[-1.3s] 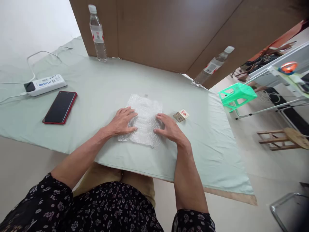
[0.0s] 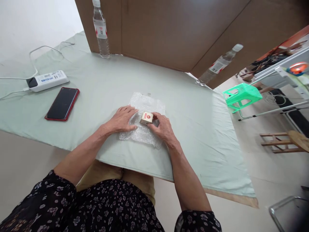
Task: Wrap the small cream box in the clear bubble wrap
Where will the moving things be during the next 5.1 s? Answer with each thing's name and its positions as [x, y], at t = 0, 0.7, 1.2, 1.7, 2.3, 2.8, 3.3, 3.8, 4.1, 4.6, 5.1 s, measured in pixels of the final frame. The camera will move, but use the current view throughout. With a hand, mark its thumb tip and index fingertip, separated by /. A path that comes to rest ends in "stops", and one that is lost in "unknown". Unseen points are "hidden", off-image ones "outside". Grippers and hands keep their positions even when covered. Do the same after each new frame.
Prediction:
clear bubble wrap sheet: [144, 119] [144, 119] [147, 112] [149, 111] [151, 112] [148, 113] [147, 115] [145, 113] [145, 114] [147, 113] [151, 115]
left hand: [135, 126]/[138, 112] [135, 118]/[138, 110] [143, 127]/[144, 117] [143, 115]/[141, 116] [146, 116]/[142, 115] [144, 114]/[140, 115] [145, 115]/[140, 116] [132, 114]/[133, 110] [129, 117]/[125, 113] [134, 117]/[129, 117] [140, 120]/[144, 118]
right hand: [148, 124]/[149, 115] [146, 136]/[148, 129] [152, 120]/[151, 122] [152, 116]/[153, 118] [152, 116]/[152, 118] [153, 115]/[154, 118] [156, 116]/[156, 112] [142, 124]/[139, 118] [140, 124]/[138, 119] [140, 124]/[138, 119] [143, 125]/[143, 126]

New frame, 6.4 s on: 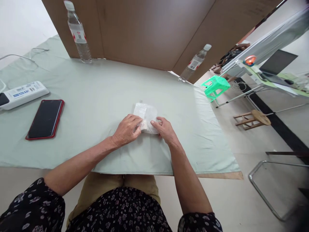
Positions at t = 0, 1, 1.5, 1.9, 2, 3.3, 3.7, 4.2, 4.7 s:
left hand: [137, 126]/[144, 122] [139, 127]/[144, 126] [140, 128]/[145, 126] [140, 128]/[145, 126] [140, 128]/[145, 126] [142, 129]/[148, 117] [142, 128]/[146, 122] [142, 128]/[149, 120] [142, 127]/[146, 123]
right hand: [151, 120]/[153, 118] [147, 118]/[148, 121] [142, 129]/[142, 121] [147, 123]/[145, 115] [146, 124]/[144, 116] [147, 118]/[142, 119] [149, 114]/[150, 110] [143, 111]/[144, 112] [145, 113]/[145, 115]

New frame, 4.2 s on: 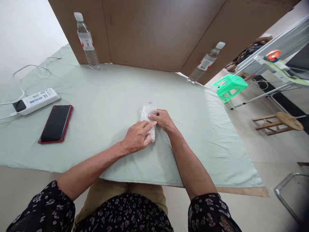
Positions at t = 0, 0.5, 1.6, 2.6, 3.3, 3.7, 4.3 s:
small cream box: hidden hidden [150, 133] [147, 134] [144, 141] [145, 142] [148, 141]
clear bubble wrap sheet: [149, 122] [151, 126] [150, 132] [147, 133] [144, 137] [145, 138] [147, 139]
left hand: [147, 134]/[155, 125] [147, 133]/[151, 128] [151, 135]/[151, 130] [151, 133]/[152, 127] [143, 136]/[148, 126] [146, 138]/[151, 126] [149, 135]/[150, 130]
right hand: [148, 116]/[149, 117] [151, 119]/[150, 120] [152, 131]/[149, 129] [149, 138]/[149, 128] [148, 139]/[150, 124] [153, 126]/[151, 121] [153, 132]/[153, 126]

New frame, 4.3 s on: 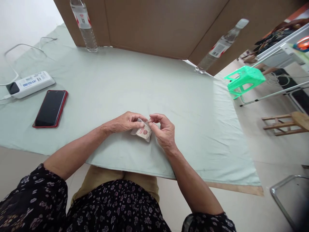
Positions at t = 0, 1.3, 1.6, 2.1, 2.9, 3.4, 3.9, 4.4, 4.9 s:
small cream box: [144, 132] [140, 128] [140, 126] [142, 125] [144, 126] [144, 125] [145, 124] [141, 125] [141, 125]
left hand: [145, 125]/[147, 121] [143, 119]/[145, 123] [143, 119]/[145, 123] [138, 117]/[143, 115] [140, 122]/[141, 120] [141, 122]/[141, 119] [141, 121]/[140, 120] [141, 120]/[145, 119] [141, 120]/[145, 120]
right hand: [150, 123]/[150, 117] [145, 130]/[138, 125] [145, 129]/[139, 126] [150, 126]/[147, 117] [150, 115]/[138, 110] [149, 114]/[148, 116] [148, 113]/[147, 115] [145, 124]/[144, 124] [143, 127]/[142, 123]

